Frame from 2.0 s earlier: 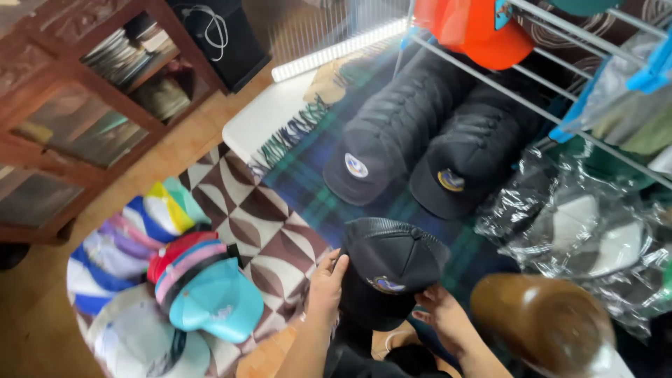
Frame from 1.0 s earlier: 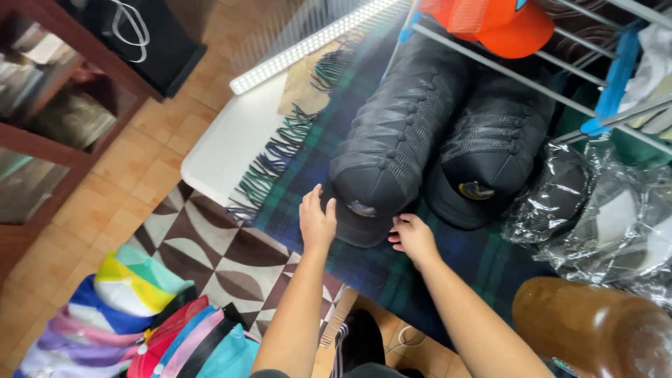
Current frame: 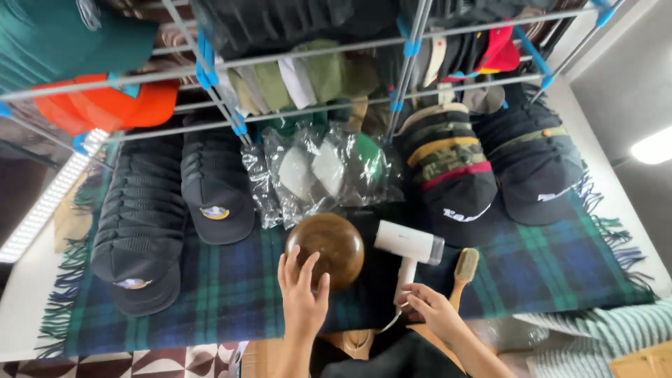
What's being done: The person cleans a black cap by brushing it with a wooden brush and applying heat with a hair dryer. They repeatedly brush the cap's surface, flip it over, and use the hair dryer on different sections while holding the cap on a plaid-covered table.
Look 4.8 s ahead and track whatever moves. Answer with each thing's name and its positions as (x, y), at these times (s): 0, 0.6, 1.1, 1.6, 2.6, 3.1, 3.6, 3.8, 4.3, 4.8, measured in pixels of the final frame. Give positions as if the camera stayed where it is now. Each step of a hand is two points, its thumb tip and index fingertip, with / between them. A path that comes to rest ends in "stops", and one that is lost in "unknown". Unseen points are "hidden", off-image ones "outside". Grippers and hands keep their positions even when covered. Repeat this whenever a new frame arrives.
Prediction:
black mesh-back cap with blue and yellow emblem: (217, 204) (217, 204) (217, 204) (198, 214) (346, 253) (315, 257) (329, 267) (327, 270) (327, 275) (329, 269)
left hand: (326, 276)/(317, 255) (306, 272)/(308, 260) (214, 255)/(207, 256) (206, 243)/(208, 246) (301, 259)/(298, 264) (276, 272)/(263, 285) (314, 302)/(311, 314) (314, 312)/(307, 312) (328, 325)/(318, 335) (318, 307)/(311, 300)
right hand: (411, 296)/(400, 290) (376, 253)/(366, 249) (221, 197)/(221, 187) (193, 210)/(194, 210) (394, 233)/(393, 221) (356, 225)/(352, 218) (364, 226)/(357, 222) (367, 235)/(361, 227) (417, 267)/(408, 264) (450, 298)/(462, 302)

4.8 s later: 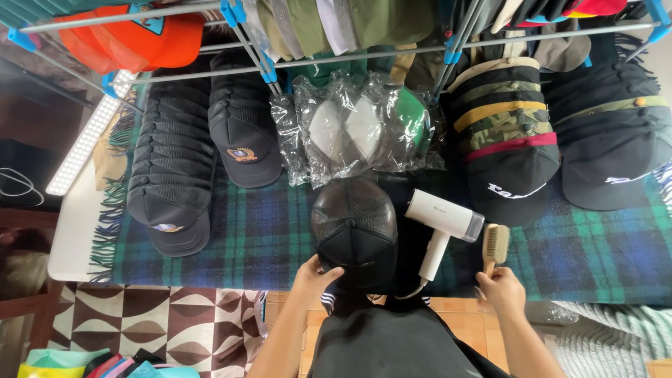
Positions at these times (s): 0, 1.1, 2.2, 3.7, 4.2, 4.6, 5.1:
black mesh-back cap with blue and yellow emblem: (355, 233) (352, 239) (347, 235) (338, 246) (338, 246) (338, 246) (349, 235)
wooden brush: (491, 260) (320, 213) (432, 234) hidden (269, 328) (308, 256) (425, 267)
left hand: (341, 270)/(334, 261) (341, 272)/(339, 268) (341, 284)/(319, 264) (316, 285)/(298, 251) outside (264, 329)/(258, 313) (357, 213)/(356, 194)
right hand: (480, 274)/(491, 279) (328, 222)/(324, 211) (438, 273)/(448, 280) unknown

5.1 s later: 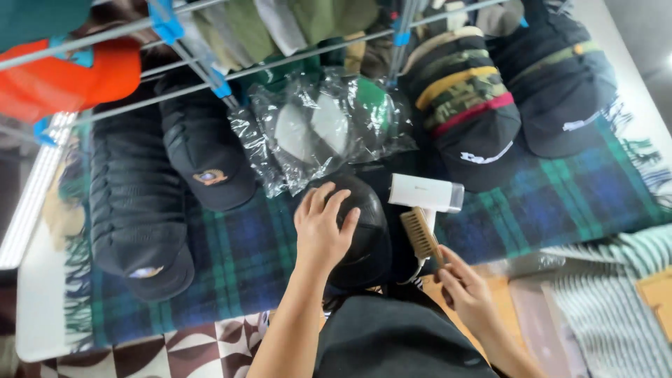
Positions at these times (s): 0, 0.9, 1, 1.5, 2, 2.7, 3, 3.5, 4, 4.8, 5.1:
black mesh-back cap with blue and yellow emblem: (349, 233) (355, 225) (358, 227) (360, 229) (352, 228) (345, 227) (343, 226) (344, 228) (341, 224) (343, 220) (348, 220)
wooden brush: (428, 247) (401, 225) (377, 183) (424, 273) (392, 201) (393, 235) (374, 282) (393, 255) (397, 244) (385, 276) (409, 260)
left hand: (353, 209)/(347, 191) (360, 199)/(353, 178) (358, 199)/(351, 179) (360, 197)/(353, 178) (363, 207)/(363, 191) (364, 210)/(364, 191) (363, 210)/(363, 191) (364, 209)/(364, 189) (362, 211)/(362, 190) (362, 207)/(361, 189) (360, 200)/(359, 184)
right hand: (441, 271)/(436, 245) (411, 244)/(405, 223) (390, 203)/(387, 184) (441, 286)/(430, 269) (392, 224)/(399, 207) (385, 258)/(400, 238) (365, 306)/(380, 285) (385, 277)/(402, 259) (381, 267)/(405, 247) (407, 292)/(391, 278) (420, 280)/(418, 257)

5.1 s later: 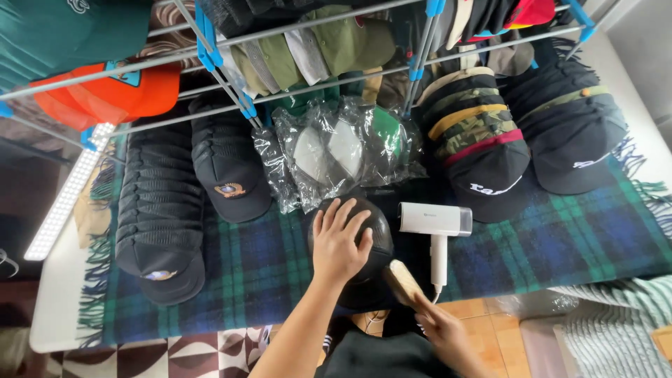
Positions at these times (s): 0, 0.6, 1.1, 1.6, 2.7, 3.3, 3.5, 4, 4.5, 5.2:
black mesh-back cap with blue and yellow emblem: (354, 247) (362, 245) (353, 250) (349, 249) (349, 241) (357, 260) (352, 251) (347, 251) (348, 249) (372, 285)
wooden brush: (413, 292) (413, 332) (393, 271) (333, 305) (368, 238) (300, 222) (299, 200) (421, 270) hidden hidden
left hand: (367, 228)/(367, 213) (368, 225)/(366, 208) (369, 231)/(369, 214) (368, 236)/(371, 219) (332, 224)/(336, 202) (315, 276)/(314, 268) (320, 282)/(318, 277) (304, 257)/(303, 244) (310, 266)/(303, 239) (329, 306)/(327, 281)
right hand: (423, 313)/(422, 290) (418, 349)/(416, 320) (384, 291)/(399, 269) (337, 322)/(324, 300) (386, 251)/(374, 228) (320, 225)/(305, 226) (307, 198)/(298, 200) (427, 284)/(424, 284) (396, 243)/(390, 229) (423, 271)/(418, 242)

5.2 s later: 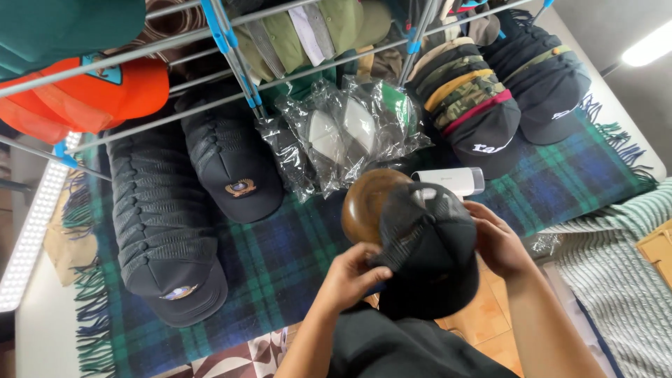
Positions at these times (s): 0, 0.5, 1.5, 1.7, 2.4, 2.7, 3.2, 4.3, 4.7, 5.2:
black mesh-back cap with blue and yellow emblem: (427, 247) (431, 277) (408, 265) (400, 247) (399, 248) (401, 247) (399, 246) (406, 204) (418, 240) (400, 215)
left hand: (393, 275)/(383, 253) (390, 288)/(384, 285) (381, 283)/(379, 271) (375, 262)/(365, 249) (368, 254)/(367, 254) (355, 250)/(356, 255) (343, 244)/(359, 252) (341, 197)/(364, 207) (361, 193)/(369, 206) (344, 209)/(345, 206)
right hand: (472, 224)/(459, 199) (463, 241)/(456, 223) (436, 235)/(421, 236) (430, 224)/(422, 215) (424, 199)/(420, 204) (420, 200)/(421, 202) (421, 202)/(415, 202) (440, 168)/(422, 156) (433, 223)/(414, 222) (414, 157)/(399, 149)

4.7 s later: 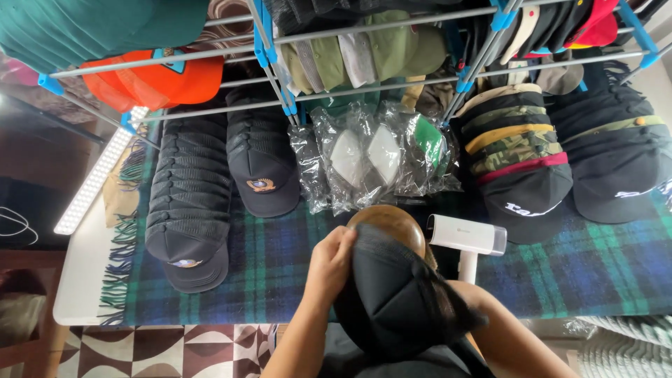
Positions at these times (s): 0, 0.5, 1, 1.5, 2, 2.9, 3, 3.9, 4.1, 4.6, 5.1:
black mesh-back cap with blue and yellow emblem: (401, 292) (392, 260) (382, 258) (382, 260) (379, 256) (385, 259) (384, 256) (377, 260) (383, 252) (386, 257) (382, 253)
white hair dryer: (467, 242) (467, 242) (467, 242) (469, 236) (467, 233) (465, 237) (476, 238) (483, 237) (461, 230) (414, 187) (444, 181)
left hand: (353, 230)/(359, 245) (337, 238)/(342, 234) (355, 289)/(348, 280) (376, 297)/(351, 288) (377, 296)/(349, 290) (377, 299)/(355, 288) (378, 298)/(356, 288) (378, 297)/(354, 278) (395, 286)/(357, 265) (404, 289)/(339, 265) (393, 293)/(340, 266)
right hand: (426, 277)/(408, 269) (423, 206)/(413, 191) (392, 198)/(382, 199) (486, 246)/(476, 247) (460, 258)/(471, 255) (465, 292)/(486, 267) (478, 286)/(496, 267) (492, 293)/(497, 267) (488, 279)/(483, 251) (448, 227)/(437, 197) (473, 208)/(464, 191)

